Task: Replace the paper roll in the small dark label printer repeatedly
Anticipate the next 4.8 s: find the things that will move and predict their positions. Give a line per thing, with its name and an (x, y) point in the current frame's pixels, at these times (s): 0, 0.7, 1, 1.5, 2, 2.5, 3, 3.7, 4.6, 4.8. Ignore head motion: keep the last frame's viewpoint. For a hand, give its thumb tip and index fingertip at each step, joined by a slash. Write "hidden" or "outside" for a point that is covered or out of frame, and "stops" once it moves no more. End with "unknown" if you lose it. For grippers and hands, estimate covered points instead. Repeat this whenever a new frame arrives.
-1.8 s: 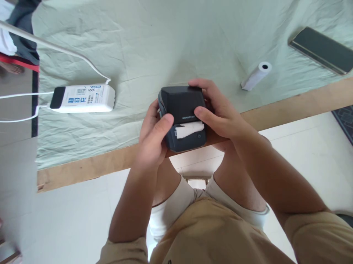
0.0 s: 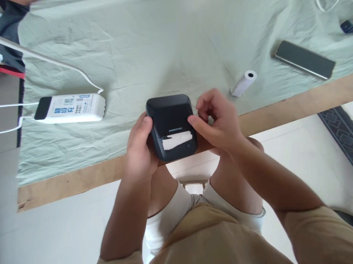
thin paper roll with wide black core: (177, 139) (175, 137) (174, 121) (175, 117) (207, 93) stops
white paper roll with narrow core: (243, 84) (243, 84) (243, 84) (243, 84) (243, 84) (245, 84) (202, 106) (170, 124) (178, 139) (177, 137)
left hand: (148, 113)/(164, 114) (156, 112)/(160, 116) (153, 111)/(162, 111) (150, 112)/(162, 111) (126, 105)/(164, 111) (123, 104)/(165, 112) (160, 115)/(168, 114) (167, 122)/(162, 107) (170, 125)/(163, 108) (160, 115)/(166, 111)
right hand: (187, 122)/(198, 117) (181, 132)/(197, 112) (198, 75)/(213, 84) (181, 120)/(170, 107) (199, 103)/(200, 87) (233, 91)/(242, 69) (203, 116)/(204, 101) (179, 139)/(178, 146) (184, 115)/(203, 117) (179, 120)/(203, 120)

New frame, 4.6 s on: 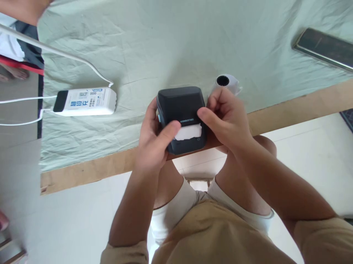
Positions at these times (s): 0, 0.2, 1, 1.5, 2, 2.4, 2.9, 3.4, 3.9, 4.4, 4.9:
thin paper roll with wide black core: (221, 84) (221, 84) (221, 84) (221, 84) (221, 84) (221, 84) (220, 90) (228, 82) (178, 113) (181, 116) (188, 133)
white paper roll with narrow core: (188, 132) (187, 130) (182, 134) (182, 112) (312, 48) (254, 72) stops
left hand: (180, 117)/(172, 101) (170, 107)/(176, 104) (150, 100)/(168, 109) (149, 98)/(176, 108) (145, 101)/(173, 106) (151, 101)/(174, 109) (152, 100)/(176, 107) (155, 103)/(174, 113) (165, 109)/(173, 108) (185, 125)/(169, 104) (177, 120)/(168, 100)
right hand: (194, 108)/(213, 111) (189, 113)/(213, 114) (189, 128)/(211, 116) (187, 110)/(184, 106) (270, 56)/(282, 60) (249, 81)/(257, 57) (209, 101)/(214, 75) (214, 98)/(223, 71) (186, 122)/(185, 127) (204, 93)/(213, 41) (193, 113)/(184, 85)

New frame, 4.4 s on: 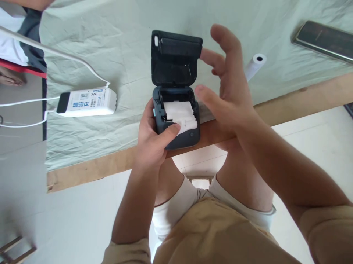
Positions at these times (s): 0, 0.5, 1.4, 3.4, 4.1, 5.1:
small dark label printer: (176, 114) (179, 116) (179, 114) (193, 87) stops
thin paper roll with wide black core: (179, 114) (185, 131) (183, 130) (195, 87) (253, 83) (238, 83)
left hand: (184, 123)/(168, 102) (175, 117)/(166, 98) (168, 117)/(164, 93) (167, 63)/(188, 80) (170, 71)/(189, 75) (164, 70)/(190, 78)
right hand: (201, 90)/(209, 38) (191, 110)/(182, 83) (189, 120)/(183, 87) (207, 52)/(205, 41) (239, 81)/(239, 82) (261, 73)/(264, 43)

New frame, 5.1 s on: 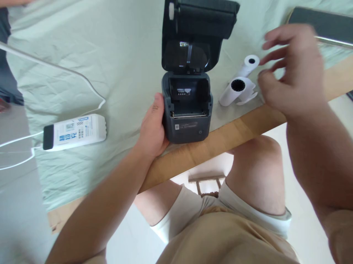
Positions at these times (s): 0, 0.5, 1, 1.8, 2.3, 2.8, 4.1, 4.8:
white paper roll with narrow core: (248, 67) (252, 67) (205, 92) (186, 99) (188, 105) (188, 107) (189, 128) (192, 112)
left hand: (152, 89)/(182, 95) (153, 89)/(181, 95) (175, 94)/(183, 98) (176, 95)/(183, 99) (181, 99)/(180, 96) (193, 125)/(174, 90) (167, 97)/(175, 103) (173, 89)/(184, 97)
right hand: (257, 76)/(256, 45) (239, 84)/(237, 59) (208, 103)/(205, 93) (199, 92)/(187, 87) (202, 117)/(192, 126) (215, 74)/outside (196, 116)/(216, 102) (200, 112)/(185, 90)

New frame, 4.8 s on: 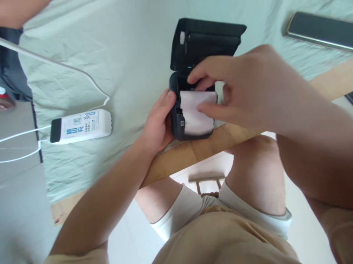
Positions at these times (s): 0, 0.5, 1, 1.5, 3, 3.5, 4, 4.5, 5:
thin paper roll with wide black core: (237, 88) (237, 88) (237, 88) (237, 88) (190, 91) (192, 98) (189, 99) (258, 82) (190, 92)
white paper roll with narrow core: (197, 103) (292, 56) (282, 62) stops
left hand: (178, 83)/(188, 92) (175, 86)/(186, 91) (174, 84)/(187, 91) (175, 82)/(189, 91) (175, 82)/(187, 90) (176, 85)/(189, 90) (171, 85)/(187, 88) stops
right hand: (203, 107)/(190, 85) (264, 72)/(290, 55) unknown

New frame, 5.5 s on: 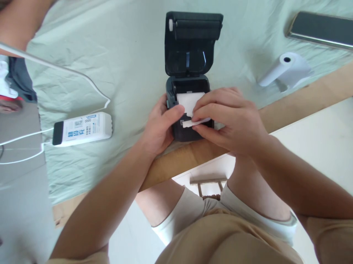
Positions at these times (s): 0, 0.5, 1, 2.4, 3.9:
thin paper roll with wide black core: (190, 104) (193, 105) (196, 121) (195, 118) (225, 82)
left hand: (186, 100)/(182, 95) (194, 117)/(180, 88) (191, 109)/(181, 90) (168, 93)/(181, 93) (166, 91)/(182, 92)
right hand: (195, 121)/(194, 125) (216, 109)/(215, 96) unknown

